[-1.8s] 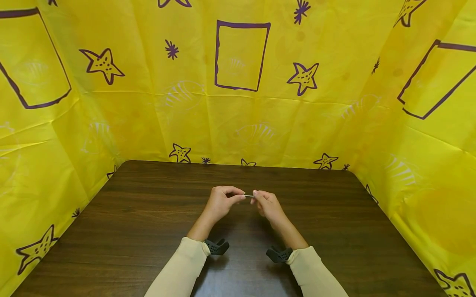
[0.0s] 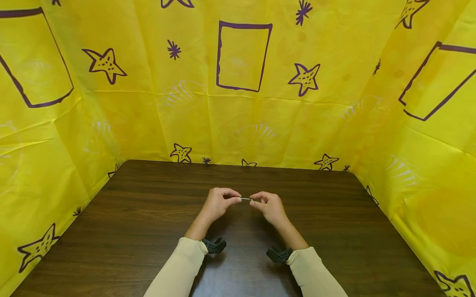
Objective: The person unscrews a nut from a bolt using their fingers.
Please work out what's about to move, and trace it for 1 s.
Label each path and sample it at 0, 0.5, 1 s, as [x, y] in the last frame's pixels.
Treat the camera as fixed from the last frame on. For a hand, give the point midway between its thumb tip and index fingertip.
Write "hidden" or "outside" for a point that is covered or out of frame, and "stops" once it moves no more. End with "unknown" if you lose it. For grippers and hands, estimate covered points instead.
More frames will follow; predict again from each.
metal bolt: [245, 199] [242, 208] [240, 211]
small metal nut: [251, 199] [250, 209] [249, 210]
left hand: [238, 200] [237, 209] [235, 213]
right hand: [247, 202] [247, 212] [246, 212]

